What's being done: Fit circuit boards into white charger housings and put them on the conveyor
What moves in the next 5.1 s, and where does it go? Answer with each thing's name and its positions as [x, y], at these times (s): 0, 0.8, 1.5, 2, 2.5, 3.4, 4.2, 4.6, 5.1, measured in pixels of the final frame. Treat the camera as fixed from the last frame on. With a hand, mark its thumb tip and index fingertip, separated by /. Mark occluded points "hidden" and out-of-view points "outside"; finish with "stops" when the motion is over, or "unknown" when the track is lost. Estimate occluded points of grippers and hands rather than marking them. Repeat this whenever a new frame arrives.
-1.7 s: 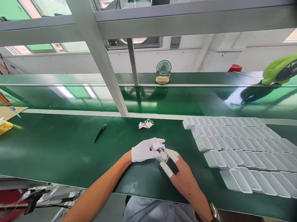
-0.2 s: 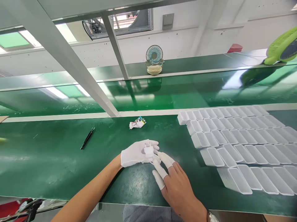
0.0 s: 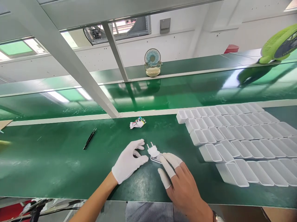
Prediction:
white charger housing: [156, 159] [159, 159] [162, 157] [160, 159] [154, 173] [155, 171] [157, 160] [159, 162] [155, 175]
circuit board with white plug cap: [153, 151] [153, 151] [154, 150] [154, 150] [155, 159] [151, 157] [157, 150] [159, 153] [159, 163]
left hand: [146, 157]/[143, 143] [150, 168]/[154, 167] [156, 168]/[160, 162] [150, 168]/[156, 163] [157, 174]/[150, 154] [160, 174]/[147, 153] [150, 168]/[150, 153] [153, 170]/[152, 154] [158, 176]/[147, 153]
right hand: [165, 171]/[160, 162] [164, 173]/[162, 182] [163, 171]/[162, 179] [164, 167]/[160, 154] [160, 167]/[153, 166] [164, 169]/[156, 168] [167, 171]/[158, 159] [166, 167]/[159, 157] [162, 170]/[155, 166]

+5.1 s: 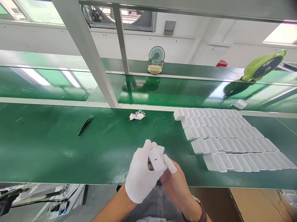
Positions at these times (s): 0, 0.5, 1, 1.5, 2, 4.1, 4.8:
white charger housing: [156, 160] [157, 160] [158, 157] [162, 160] [156, 155] [127, 86] [127, 86]
circuit board with white plug cap: [161, 150] [154, 147] [155, 145] [154, 146] [152, 148] [127, 85] [127, 85]
circuit board with white plug cap: [137, 115] [137, 115] [137, 115] [137, 115] [137, 115] [138, 113] [155, 113]
left hand: [158, 161]/[151, 140] [160, 164]/[152, 141] [161, 163]/[152, 140] [159, 163]/[160, 145] [147, 159]/[150, 144] [141, 116]/[138, 106] [160, 119]/[158, 113]
right hand: [164, 155]/[156, 153] [167, 157]/[158, 159] [167, 156]/[158, 158] [166, 155]/[155, 155] [157, 161]/[154, 148] unknown

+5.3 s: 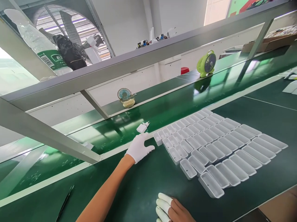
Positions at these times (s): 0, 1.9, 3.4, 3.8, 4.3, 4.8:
circuit board with white plug cap: hidden [118, 164] [118, 179] [120, 175] [120, 179] [134, 157]
white charger housing: hidden [139, 199] [139, 192] stops
left hand: [153, 147]/[148, 134] [122, 164]/[120, 153] [119, 171]/[124, 169] [120, 176]/[119, 166] [123, 175]/[126, 167] [150, 211]/[142, 173]
right hand: [163, 214]/[164, 221] [145, 192]/[136, 176] [134, 178]/[128, 159] [133, 180]/[131, 175] [135, 180]/[124, 168] [141, 160]/[144, 145]

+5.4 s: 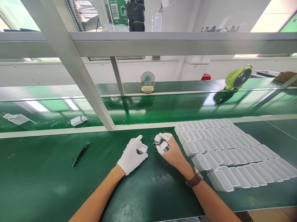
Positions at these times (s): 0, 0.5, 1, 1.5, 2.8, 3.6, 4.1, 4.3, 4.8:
circuit board with white plug cap: [160, 142] [160, 146] [157, 153] [154, 154] [152, 155] [152, 156] [152, 158] [149, 156] [142, 153]
white charger housing: [142, 148] [141, 153] [144, 152] [144, 153] [143, 154] [142, 154] [144, 156] [144, 157] [144, 160]
left hand: [144, 153]/[141, 136] [144, 168]/[143, 142] [150, 159]/[147, 146] [148, 158]/[147, 144] [147, 157]/[149, 147] [147, 155]/[149, 149] [151, 163]/[151, 152] unknown
right hand: [160, 146]/[159, 136] [160, 149]/[157, 141] [159, 159]/[158, 144] [157, 160]/[155, 145] [157, 162]/[153, 147] [157, 163]/[153, 148] [155, 168]/[152, 148] [161, 155]/[155, 145] [152, 162]/[147, 152]

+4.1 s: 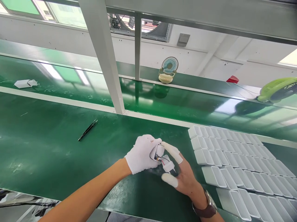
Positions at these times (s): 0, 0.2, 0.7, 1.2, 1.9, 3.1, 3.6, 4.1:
circuit board with white plug cap: [161, 155] [159, 153] [152, 147] [154, 152] [155, 153] stops
white charger housing: [155, 152] [155, 153] [155, 156] [158, 163] [159, 164] stops
right hand: [165, 169]/[166, 146] [173, 157]/[168, 143] [161, 160]/[158, 148] [164, 174]/[163, 180] [161, 177]/[157, 167] [166, 181]/[162, 181] [165, 183]/[161, 193] [164, 182]/[163, 193]

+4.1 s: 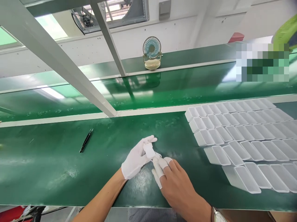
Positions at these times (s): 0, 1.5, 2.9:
white charger housing: [156, 157] [156, 159] [151, 164]
left hand: [155, 153]/[153, 137] [145, 167]/[150, 166] [151, 171]/[143, 153]
right hand: [163, 174]/[163, 184] [157, 173]/[158, 182] [156, 165]/[153, 153]

